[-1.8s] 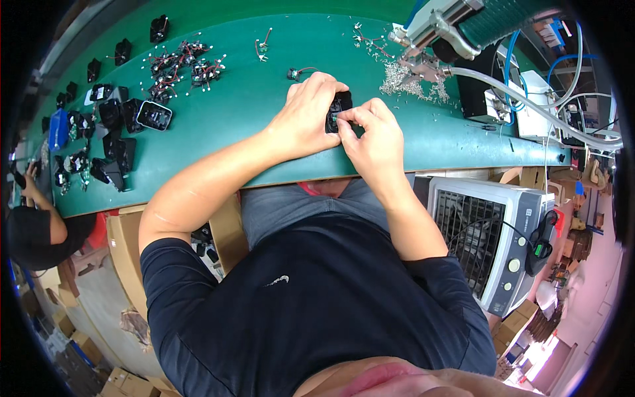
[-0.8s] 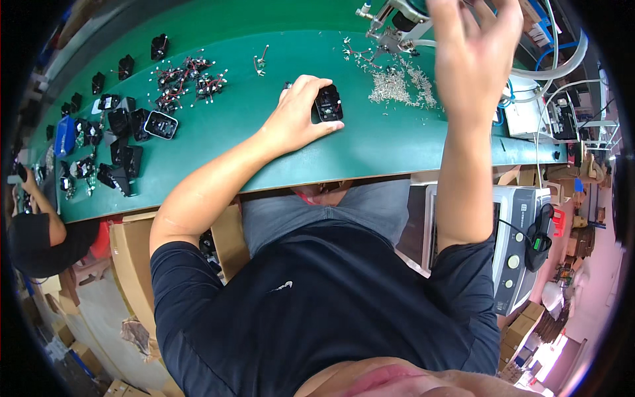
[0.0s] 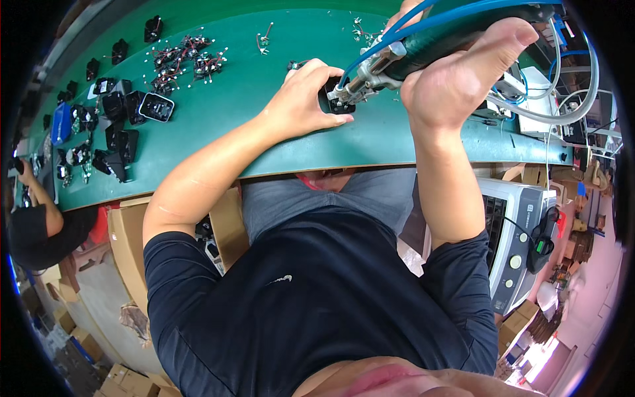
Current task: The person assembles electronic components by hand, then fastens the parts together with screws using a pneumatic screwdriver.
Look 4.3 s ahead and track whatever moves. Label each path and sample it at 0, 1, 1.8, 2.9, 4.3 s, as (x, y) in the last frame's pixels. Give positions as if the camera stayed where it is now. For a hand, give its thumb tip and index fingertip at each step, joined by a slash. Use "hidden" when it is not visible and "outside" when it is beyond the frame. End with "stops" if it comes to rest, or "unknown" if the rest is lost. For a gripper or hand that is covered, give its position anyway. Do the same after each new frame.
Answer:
black plastic housing: (337, 97) (338, 96) (338, 101) (314, 60) outside
green pneumatic screwdriver: (437, 42) (439, 41) (419, 29) outside (492, 3)
left hand: (345, 121)/(342, 74) (345, 120)/(341, 80) (345, 124)/(341, 77) (296, 34)/(343, 59) (169, 47)/(158, 33)
right hand: (536, 46)/outside (545, 62)/outside (536, 44)/outside unknown

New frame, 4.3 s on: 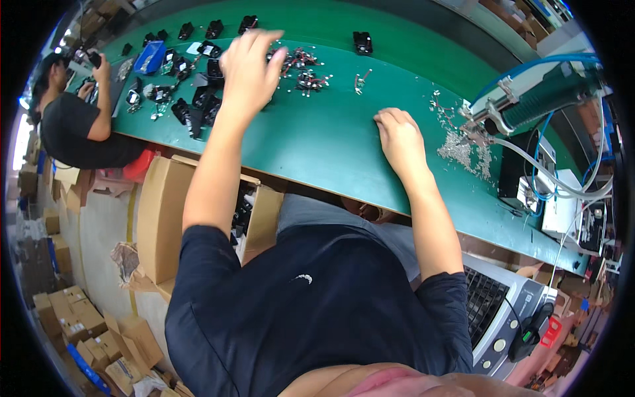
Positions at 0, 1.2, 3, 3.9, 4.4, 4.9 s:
green pneumatic screwdriver: (541, 99) (541, 99) (503, 105) (489, 126) (503, 118) (480, 121)
small component with red wire: hidden (397, 167) (393, 153) hidden hidden hidden
left hand: (283, 50)/(278, 34) (390, 183)/(416, 144) (394, 167)/(405, 129) (394, 170)/(406, 131) (392, 173)/(407, 136) (392, 175)/(404, 138)
right hand: (382, 124)/(378, 119) (404, 176)/(408, 170) (590, 116)/(525, 48) (558, 153)/(501, 76) (595, 172)/(528, 51) (558, 143)/(484, 66)

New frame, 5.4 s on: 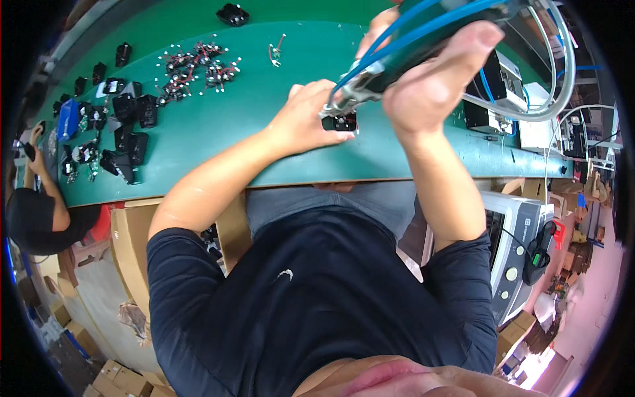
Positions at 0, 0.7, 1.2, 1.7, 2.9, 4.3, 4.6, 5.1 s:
black plastic housing: (339, 116) (274, 69) (199, 29) stops
black plastic housing: (124, 168) (124, 168) (130, 152) (136, 138) (332, 83) (345, 122) stops
green pneumatic screwdriver: (422, 42) (473, 24) stops
small component with red wire: hidden hidden hidden hidden (357, 135) (341, 126) (340, 129) (340, 120)
left hand: (346, 139)/(346, 97) outside (149, 147)/(126, 133) (158, 128)/(135, 114) (350, 107)/(348, 55) (345, 139)/(356, 100) stops
right hand: (557, 64)/outside (489, 157)/(520, 163) (343, 343)/(390, 363) (236, 115)/(221, 104) (381, 140)/(382, 130) (349, 132)/(349, 127) (349, 133)/(351, 131) (347, 132)/(346, 127)

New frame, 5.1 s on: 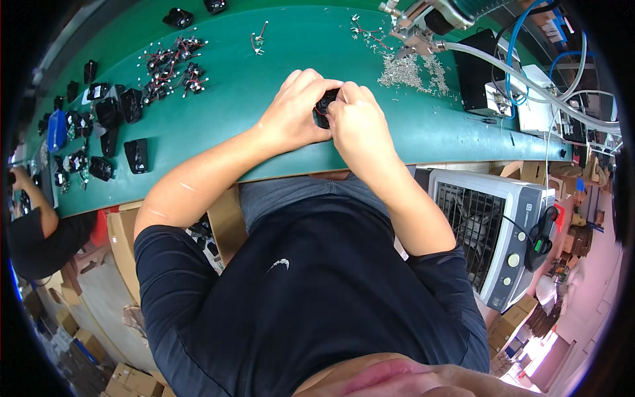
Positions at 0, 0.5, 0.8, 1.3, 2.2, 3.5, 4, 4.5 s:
black plastic housing: (326, 107) (325, 90) (325, 90) (326, 91) (328, 93) stops
green pneumatic screwdriver: (471, 6) (484, 8) (455, 2) (473, 10) (435, 39) (424, 18) (424, 22) (397, 8)
left hand: (331, 125)/(341, 84) (331, 119)/(324, 66) (335, 119)/(327, 69) (338, 118)/(331, 70) (339, 119)/(334, 73) (338, 120)/(331, 77) (338, 123)/(332, 81) (337, 120)/(330, 75)

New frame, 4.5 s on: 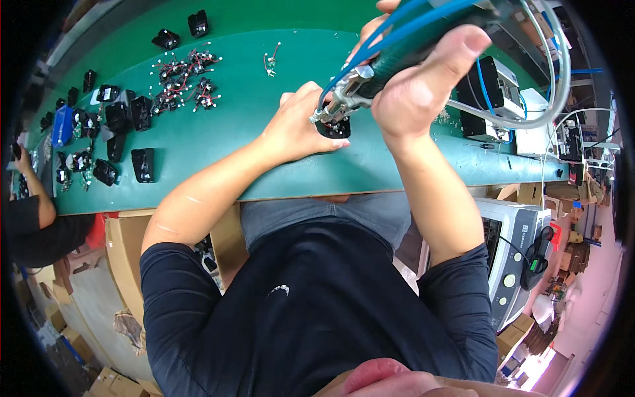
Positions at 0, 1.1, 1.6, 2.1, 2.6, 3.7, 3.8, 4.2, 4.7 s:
black plastic housing: (333, 122) (433, 127) (319, 137) (337, 132) (224, 21) (216, 23) stops
black plastic housing: (143, 165) (143, 165) (143, 165) (143, 165) (143, 165) (173, 177) (184, 175) (248, 97) (320, 92)
green pneumatic screwdriver: (412, 42) (527, 14) stops
small component with red wire: hidden hidden hidden hidden hidden (213, 97) (214, 92) (305, 124) (360, 163)
left hand: (343, 145)/(338, 100) (242, 26)/(297, 33) (253, 34)/(279, 31) (339, 137)/(341, 129) (331, 149)/(338, 126) (166, 172)/(165, 151) (180, 168)/(178, 149) (270, 99)/(269, 82) (331, 108)/(329, 71)
right hand: (526, 51)/outside (388, 160)/(431, 104) (347, 140)/(361, 103) (396, 119)/(352, 97) (259, 6)/outside (209, 110)/(208, 92) (207, 106)/(211, 90) (301, 139)/(301, 117) (377, 171)/(370, 146)

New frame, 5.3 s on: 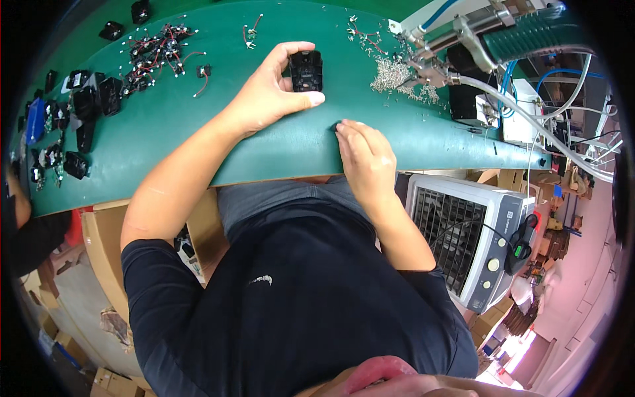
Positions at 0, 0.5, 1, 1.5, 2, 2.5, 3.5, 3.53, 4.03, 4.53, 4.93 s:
black plastic housing: (307, 71) (320, 93) (320, 93) (320, 93) (316, 90) (315, 88) (315, 91) (315, 90) (319, 87) stops
green pneumatic screwdriver: (521, 40) (521, 40) (521, 40) (521, 40) (521, 40) outside (475, 50) (476, 50) (534, 38) (538, 36) (541, 47)
small component with red wire: (338, 127) (338, 122) (316, 99) (316, 98) (315, 98) (315, 97) hidden hidden hidden (318, 95) (318, 95)
left hand: (322, 98)/(315, 49) (323, 118)/(331, 65) (321, 115)/(337, 66) (319, 115)/(332, 64) (315, 109)/(329, 65) (325, 116)/(322, 72) (320, 122)/(310, 96) (320, 122)/(310, 95) (334, 95)/(331, 72) (360, 47)/(373, 53) (383, 59)/(393, 59)
right hand: (338, 144)/(340, 127) (341, 135)/(340, 124) (323, 113)/(324, 107) (325, 112)/(317, 93) (321, 102)/(315, 83) unknown

